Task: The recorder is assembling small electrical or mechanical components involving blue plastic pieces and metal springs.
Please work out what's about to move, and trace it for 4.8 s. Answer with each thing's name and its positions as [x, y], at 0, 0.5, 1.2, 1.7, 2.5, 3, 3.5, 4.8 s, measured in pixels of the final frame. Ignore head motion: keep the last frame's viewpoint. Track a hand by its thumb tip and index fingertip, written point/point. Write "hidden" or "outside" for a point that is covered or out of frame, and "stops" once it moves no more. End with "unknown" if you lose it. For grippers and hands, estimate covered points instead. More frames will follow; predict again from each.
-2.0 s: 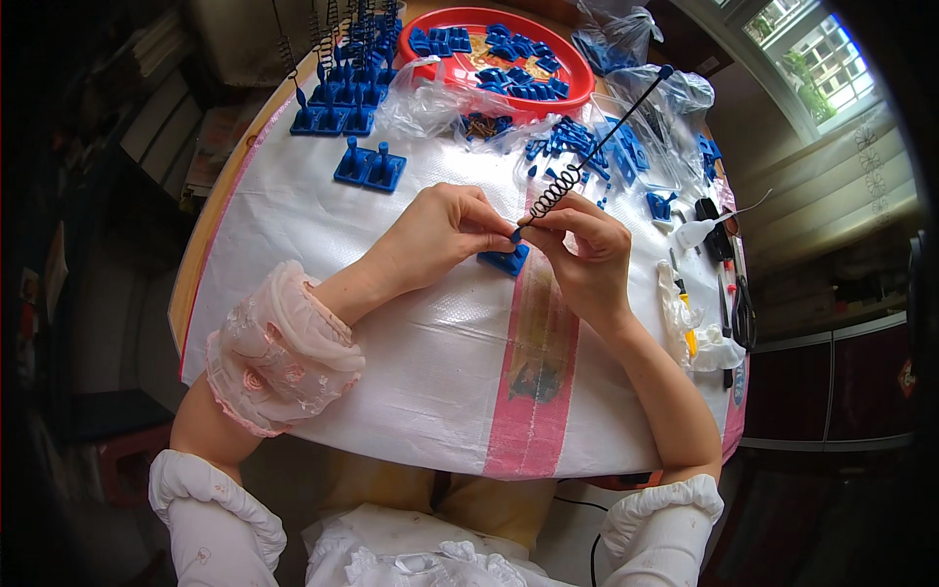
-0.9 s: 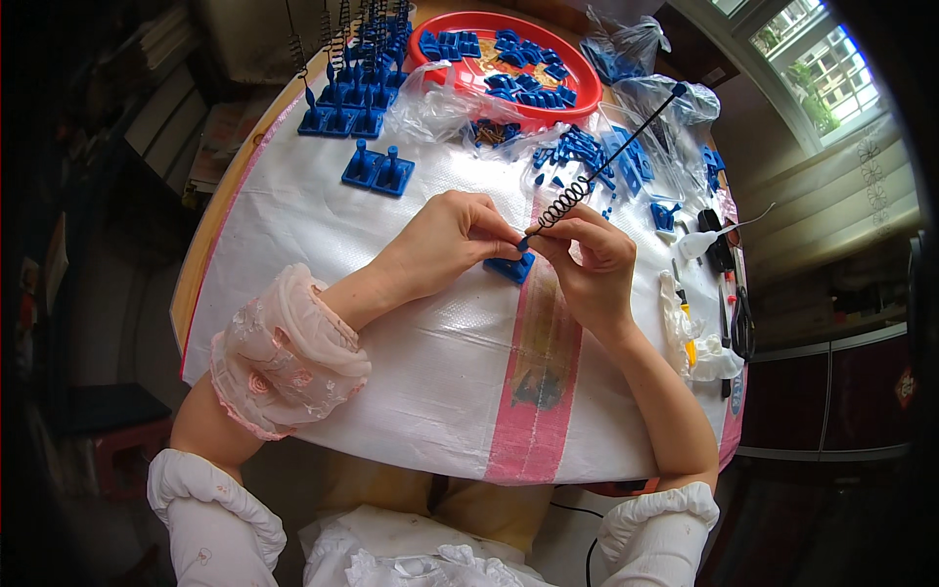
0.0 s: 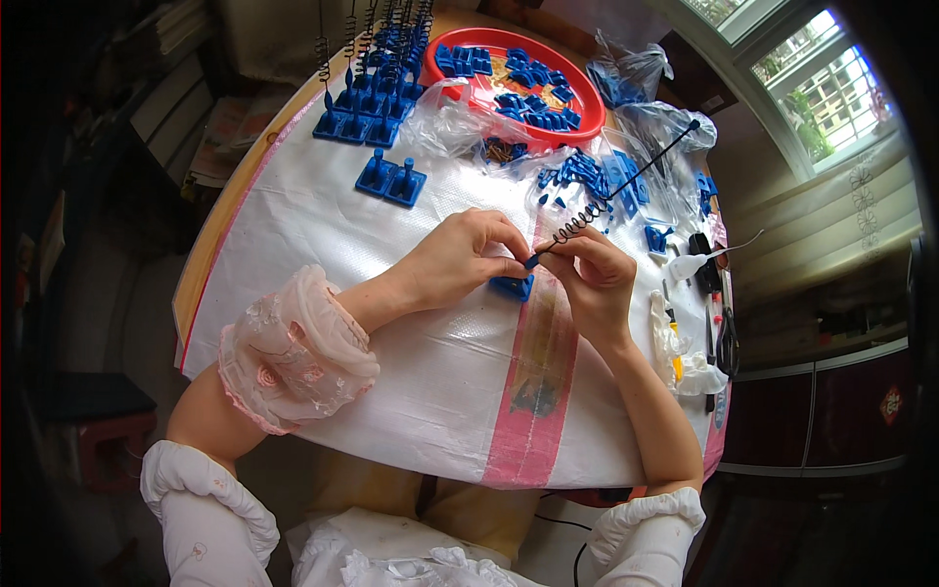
black coil spring antenna with blue plastic base: [575, 226] [584, 221] [591, 228] [599, 234] [591, 224] [583, 223] [581, 227] [569, 241]
left hand: [522, 275]/[527, 267] [532, 292]/[529, 283] [529, 293]/[527, 279] [528, 287]/[523, 274] [532, 286]/[532, 274] [529, 288]/[536, 280] [526, 286]/[532, 276] [520, 285]/[528, 274]
right hand: [537, 261]/[541, 251] [549, 260]/[546, 255] [551, 265]/[546, 257] [550, 268]/[545, 255] [550, 262]/[548, 257] [542, 267]/[546, 262] [538, 270]/[549, 268] [532, 275]/[545, 271]

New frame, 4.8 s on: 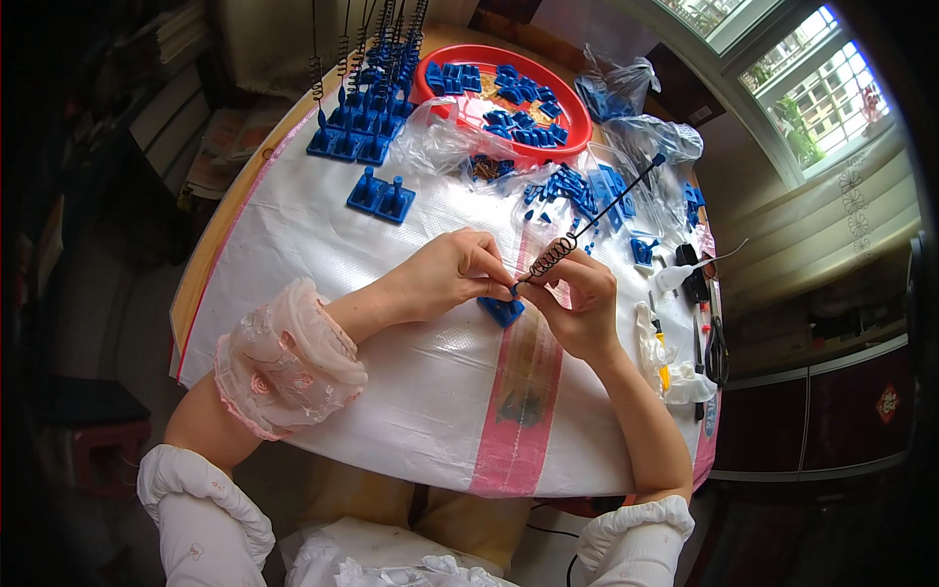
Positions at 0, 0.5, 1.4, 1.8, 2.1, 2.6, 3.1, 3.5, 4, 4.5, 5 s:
black coil spring antenna with blue plastic base: [553, 255] [551, 254] [538, 278] [532, 291] [533, 297] [540, 299] [531, 298] [530, 294] stops
left hand: [506, 298]/[514, 288] [503, 297]/[514, 288] [497, 307]/[504, 295] stops
right hand: [518, 289]/[530, 284] [518, 288]/[530, 284] [513, 302]/[526, 293] [512, 304]/[523, 295] [511, 310]/[525, 297] [514, 309]/[526, 297] [511, 308]/[523, 294] stops

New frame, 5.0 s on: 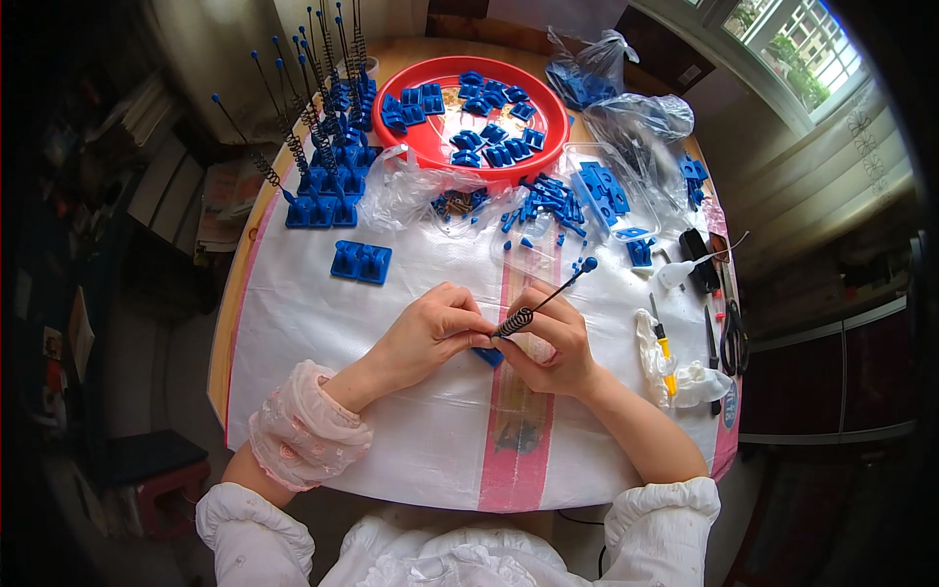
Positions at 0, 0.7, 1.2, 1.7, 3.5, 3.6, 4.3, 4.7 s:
black coil spring antenna with blue plastic base: [516, 323] [518, 323] [516, 322] [516, 323] [549, 300] [550, 302] stops
left hand: [487, 346]/[496, 333] [486, 346]/[495, 332] [487, 346]/[496, 332] [486, 347]/[497, 332] [491, 334]/[490, 328] [491, 334]/[490, 327] [486, 324]/[481, 315] [487, 330]/[483, 323]
right hand: [496, 341]/[506, 332] [500, 342]/[506, 333] [497, 342]/[507, 333] [496, 342]/[506, 333] [509, 325]/[504, 311] stops

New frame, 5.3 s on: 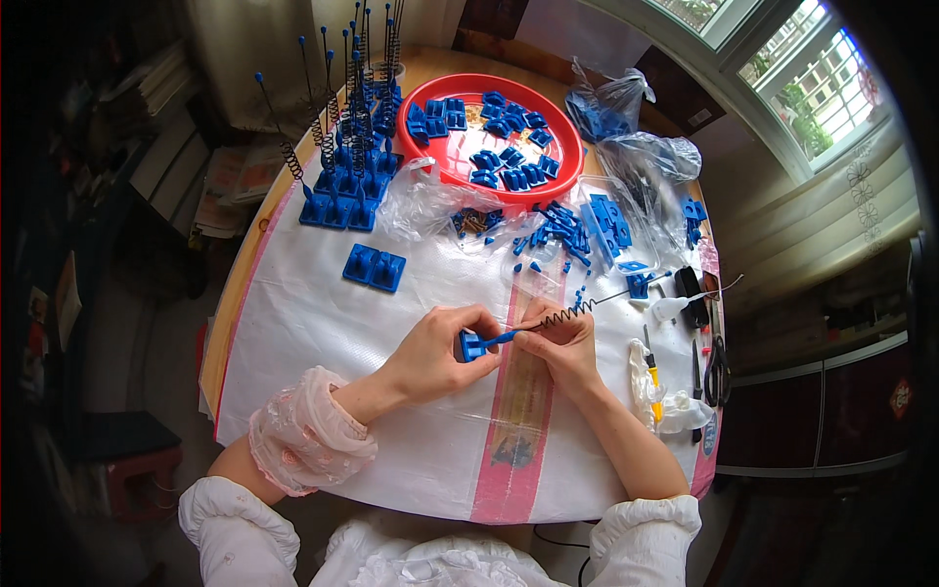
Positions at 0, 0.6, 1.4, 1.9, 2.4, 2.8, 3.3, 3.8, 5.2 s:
black coil spring antenna with blue plastic base: [555, 318] [560, 303] [562, 307] [562, 300] [565, 303] [569, 308] stops
left hand: [500, 359]/[496, 342] [497, 332]/[504, 333] [502, 336]/[515, 328] [501, 346]/[520, 324] [498, 334]/[508, 313] [495, 324]/[505, 315] [491, 311]/[507, 314] [502, 337]/[500, 293] [495, 332]/[491, 279]
right hand: [513, 338]/[514, 333] [527, 320]/[522, 316] [527, 326]/[522, 320] [529, 321]/[525, 313] [533, 317]/[529, 313] [536, 315]/[533, 309] [535, 314]/[533, 311] [538, 311]/[538, 309] [532, 314]/[529, 302]

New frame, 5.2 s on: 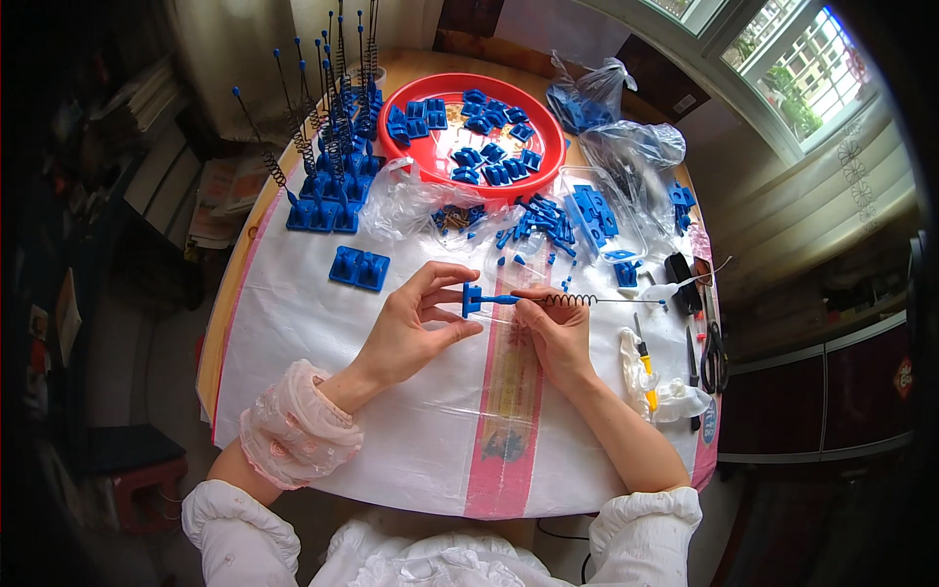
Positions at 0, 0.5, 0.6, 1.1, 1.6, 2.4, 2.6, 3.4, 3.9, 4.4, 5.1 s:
black coil spring antenna with blue plastic base: [556, 301] [553, 306] [551, 309] [546, 313] [543, 318] [540, 315] [538, 322] stops
left hand: [479, 324]/[473, 272] [470, 306]/[477, 288] [471, 310]/[483, 299] [479, 329]/[485, 320] [474, 331]/[482, 316] [479, 334]/[484, 321] [475, 334]/[482, 323] stops
right hand: [518, 306]/[513, 294] [509, 312]/[504, 300] [505, 318]/[501, 303] [497, 326]/[495, 312] [495, 327]/[494, 317] [492, 330]/[490, 320] stops

